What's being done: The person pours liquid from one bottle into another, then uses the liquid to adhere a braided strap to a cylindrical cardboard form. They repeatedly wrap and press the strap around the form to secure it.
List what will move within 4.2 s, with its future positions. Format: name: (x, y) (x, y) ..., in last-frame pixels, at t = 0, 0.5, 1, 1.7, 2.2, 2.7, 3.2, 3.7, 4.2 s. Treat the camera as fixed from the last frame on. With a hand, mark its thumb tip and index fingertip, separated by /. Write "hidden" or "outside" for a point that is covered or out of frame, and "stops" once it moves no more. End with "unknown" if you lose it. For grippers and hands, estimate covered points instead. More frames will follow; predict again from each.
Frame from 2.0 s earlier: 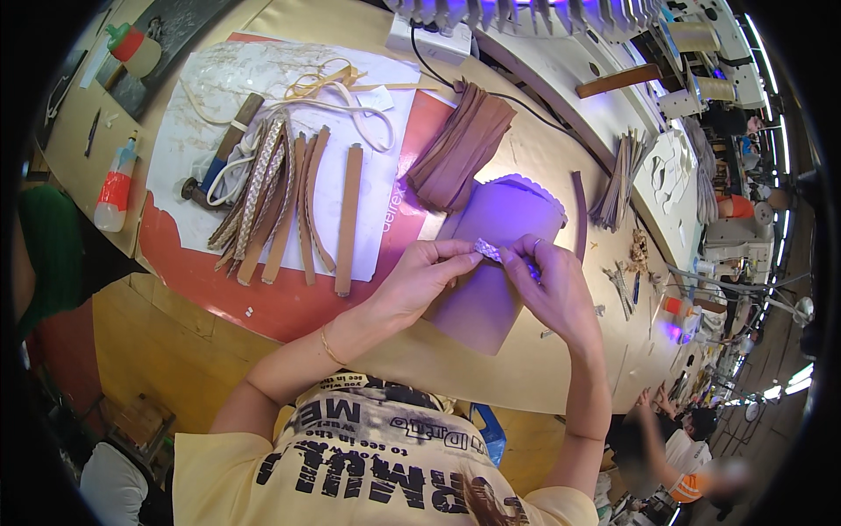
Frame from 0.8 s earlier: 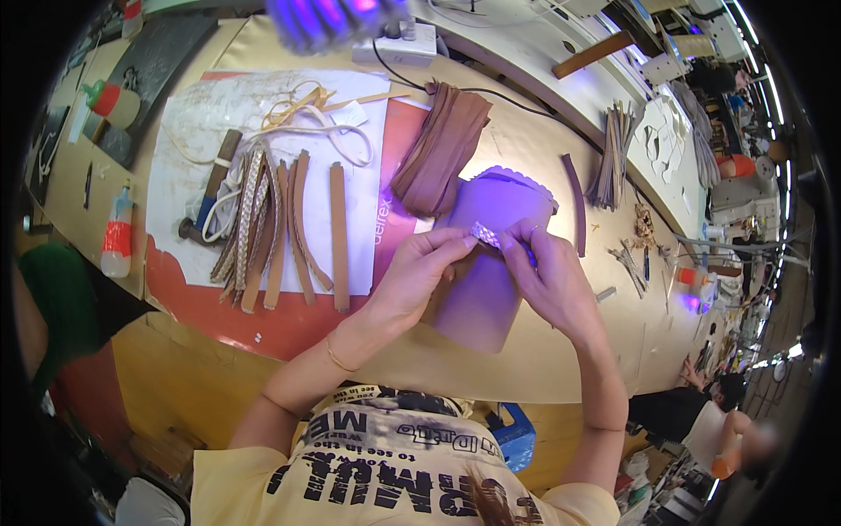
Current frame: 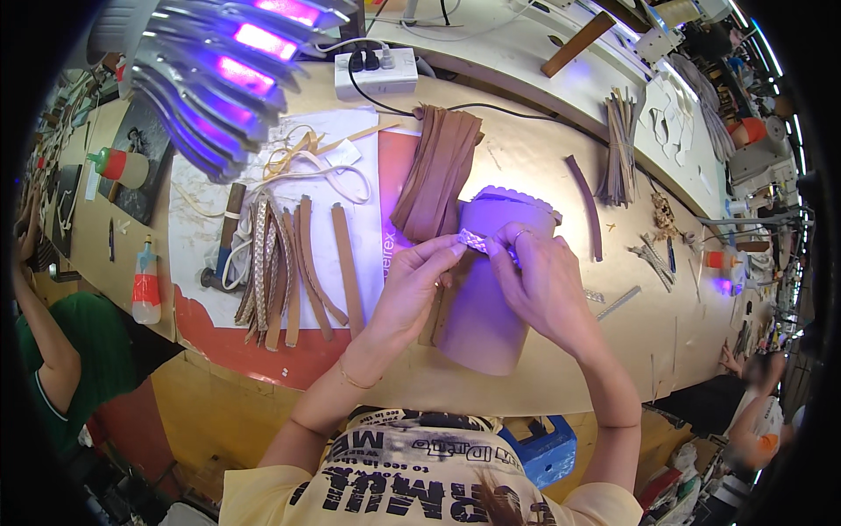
metallic braided strap: (499, 251) (499, 249) (499, 250) (512, 259) (602, 319) (547, 303) (529, 296) (510, 316) (543, 274)
brown leather backing strip: (481, 255) (479, 252) (478, 253) (502, 264) (602, 338) (512, 265) (492, 236) (469, 240) (483, 240)
cylindrical cardboard form: (491, 283) (491, 283) (491, 283) (491, 283) (491, 283) (498, 284) (480, 255) (455, 264) (442, 260)
left hand: (456, 247)/(467, 239) (456, 247)/(468, 237) (450, 242)/(464, 237) (478, 261)/(490, 252) (578, 318)/(586, 308) (462, 274)/(448, 240) (485, 262)/(443, 216) (449, 265)/(413, 220) (462, 282)/(454, 234)
right hand: (493, 247)/(506, 256) (494, 246)/(500, 250) (491, 246)/(500, 248) (514, 256)/(517, 261) (619, 313)/(611, 326) (521, 314)/(556, 238) (497, 283)/(544, 211) (476, 288)/(512, 229) (504, 270)/(521, 257)

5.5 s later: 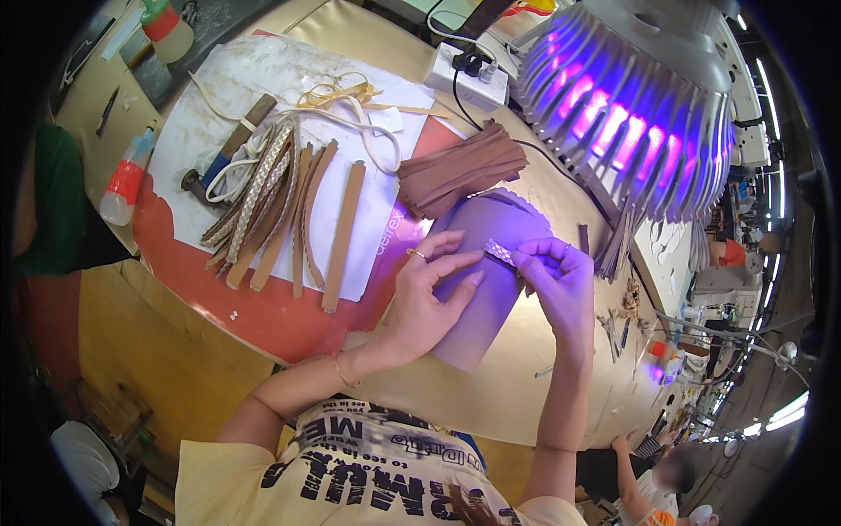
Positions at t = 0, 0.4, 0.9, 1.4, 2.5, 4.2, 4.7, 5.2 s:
metallic braided strap: (514, 259) (514, 258) (511, 258) (511, 257) (511, 258) (491, 263) (493, 263) (507, 272)
cylindrical cardboard form: (481, 279) (478, 276) (478, 274) (476, 272) (475, 270) (496, 292) stops
left hand: (476, 279)/(478, 256) (481, 283)/(487, 262) (481, 284)/(487, 261) (482, 285)/(487, 261) (481, 282)/(481, 248) (455, 276)/(473, 232) (467, 312)/(493, 257) (471, 313)/(487, 252)
right hand: (516, 254)/(516, 253) (517, 253)/(515, 252) (516, 253)/(515, 251) (513, 251)/(513, 251) (516, 252)/(515, 252) (496, 274)/(490, 291) (498, 264)/(504, 272) (521, 280)/(519, 289)

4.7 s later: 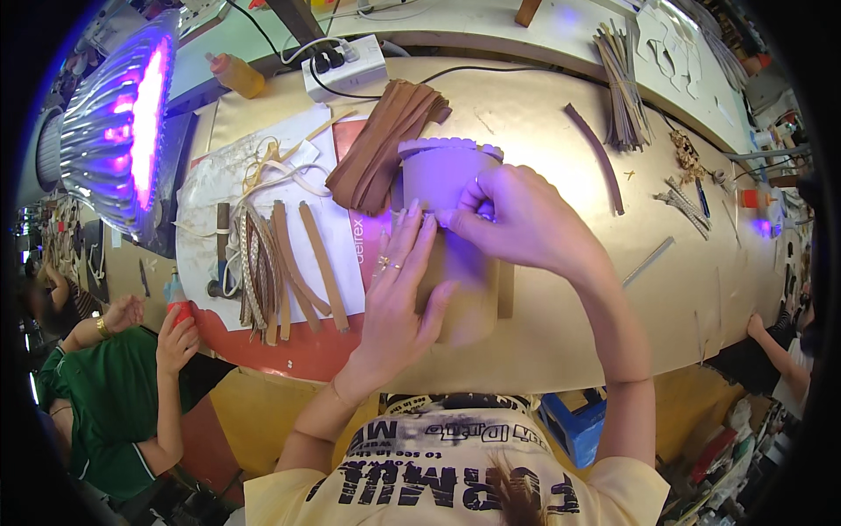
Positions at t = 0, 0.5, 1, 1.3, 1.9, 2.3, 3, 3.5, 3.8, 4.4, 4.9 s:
metallic braided strap: (444, 218) (472, 217) (471, 219) (457, 224) (477, 222) (477, 224) (471, 228) (465, 228) (463, 228) (463, 230) (433, 209)
brown leather backing strip: (442, 229) (465, 224) (465, 226) (453, 233) (472, 231) (473, 233) (470, 235) (466, 234) (463, 236) (463, 238) (433, 214)
left hand: (449, 280)/(431, 215) (455, 278)/(430, 212) (451, 281)/(427, 215) (435, 278)/(401, 208) (464, 291)/(433, 218) (459, 292)/(429, 218) (470, 304)/(445, 218) (480, 303)/(459, 221) (477, 301)/(455, 221) (464, 301)/(451, 226) (378, 249)/(379, 225)
right hand: (448, 217)/(474, 217) (492, 216)/(509, 223) (482, 220)/(499, 233) (470, 222)/(495, 242) (500, 223)/(514, 232) (497, 224)/(501, 234) (491, 233)/(494, 244) (485, 234)/(490, 249) (482, 230)/(496, 236) (470, 284)/(489, 238) (489, 230)/(514, 192)

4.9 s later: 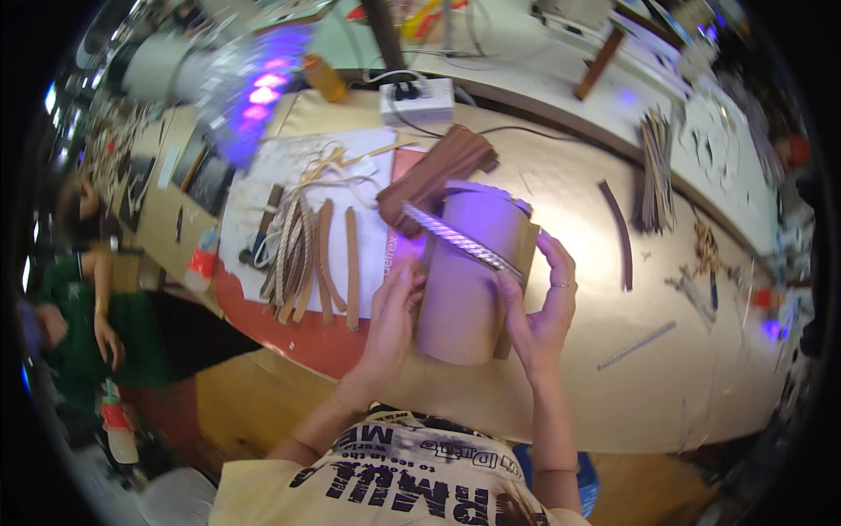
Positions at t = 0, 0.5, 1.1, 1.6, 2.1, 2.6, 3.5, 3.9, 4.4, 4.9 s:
metallic braided strap: (463, 243) (485, 237) (473, 235) (467, 234) (406, 265) (307, 255) (293, 221) (351, 283) (361, 294) (287, 250)
brown leather backing strip: (461, 247) (478, 242) (456, 239) (450, 239) (392, 270) (304, 256) (279, 224) (343, 288) (354, 299) hidden
left hand: (406, 265)/(412, 246) (424, 218)/(440, 209) (413, 203)/(420, 180) (406, 195)/(418, 179) (346, 217)/(357, 203) (305, 222)/(302, 213) (347, 304)/(350, 297) (340, 268)/(299, 200) (344, 262)/(314, 191) (270, 214)/(255, 188)
right hand: (506, 274)/(535, 246) (515, 296)/(521, 274) (498, 307)/(507, 285) (491, 317)/(500, 293) (444, 350)/(454, 320) (532, 343)/(538, 326) (582, 336)/(582, 324) (584, 333)/(585, 323) (584, 333)/(585, 321) (647, 336)/(657, 343)

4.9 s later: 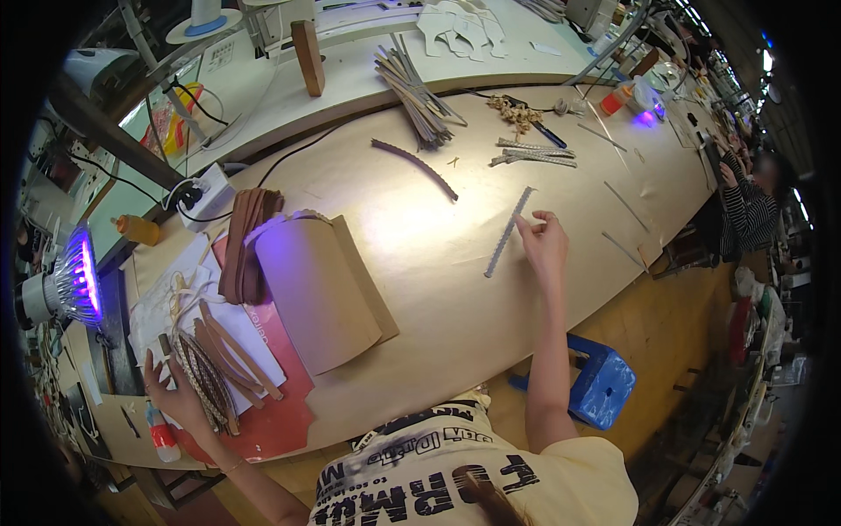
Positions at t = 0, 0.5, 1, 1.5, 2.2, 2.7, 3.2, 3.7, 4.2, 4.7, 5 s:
bundle of brown leather strips: (247, 245) (247, 245) (247, 245) (247, 245) (247, 245) (247, 245) (247, 245) (267, 242) (274, 241) (273, 240) (246, 248)
metallic braided strap: (509, 231) (478, 231) (346, 328) (330, 312) (294, 193) (287, 224) (340, 244) (336, 171) (274, 176) (278, 174) (255, 171)
brown leather backing strip: hidden hidden hidden hidden hidden hidden hidden hidden hidden (210, 313) (205, 362)
left hand: (170, 361)/(147, 349) (309, 325)/(294, 294) (293, 277)/(294, 253) (225, 230)/(238, 216) (224, 269)/(242, 244) (241, 243)/(245, 225) (273, 255)/(260, 237) (255, 201)/(249, 200) (249, 197)/(250, 202) (144, 298)/(148, 282) (170, 349)/(183, 320)
right hand: (517, 218)/(534, 215) (476, 212)/(484, 198) (329, 306)/(314, 292) (309, 295)/(301, 283) (327, 161)/(324, 162) (359, 178)/(386, 149) (360, 246)/(361, 245) (329, 184)/(342, 182) (266, 193)/(276, 182) (271, 191)/(283, 173) (254, 205)/(262, 176)

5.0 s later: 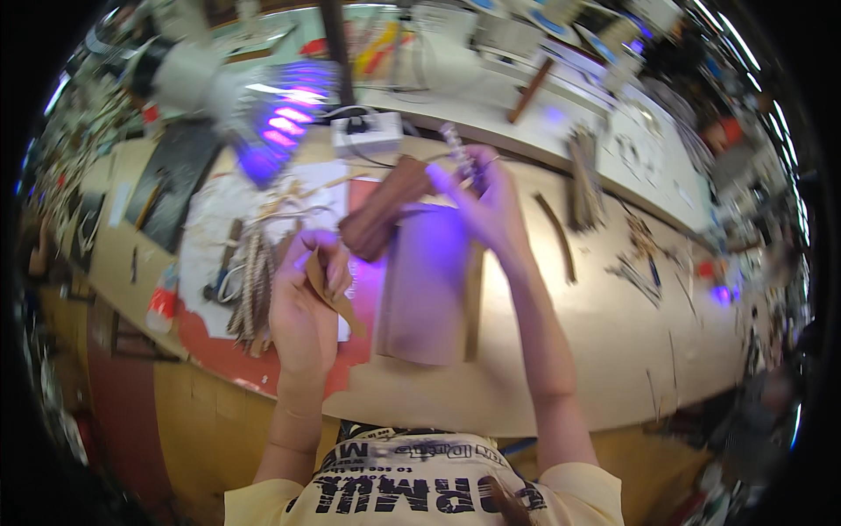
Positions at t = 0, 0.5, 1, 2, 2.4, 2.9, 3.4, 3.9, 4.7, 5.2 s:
metallic braided strap: (460, 155) (545, 319) (507, 267) (498, 293) (566, 274) (459, 269) (458, 276) stops
brown leather backing strip: (328, 289) (499, 304) (474, 299) (438, 280) (481, 282) (452, 278) (449, 282) (445, 283) stops
left hand: (294, 252)/(333, 237) (487, 285)/(498, 275) (443, 252)/(423, 217) (391, 254)/(361, 228) (432, 271)/(410, 244) (429, 277)/(414, 246) (429, 279)/(419, 249) (426, 281)/(416, 249) (422, 279)/(415, 253) (421, 269)/(414, 249)
right hand: (437, 181)/(454, 161) (488, 316)/(493, 296) (478, 284)/(469, 279) (473, 315)/(483, 310) (536, 286)/(546, 282) (456, 268)/(458, 281) (456, 273)/(461, 286) (452, 274)/(460, 290) (449, 275)/(458, 288) (445, 272)/(463, 288)

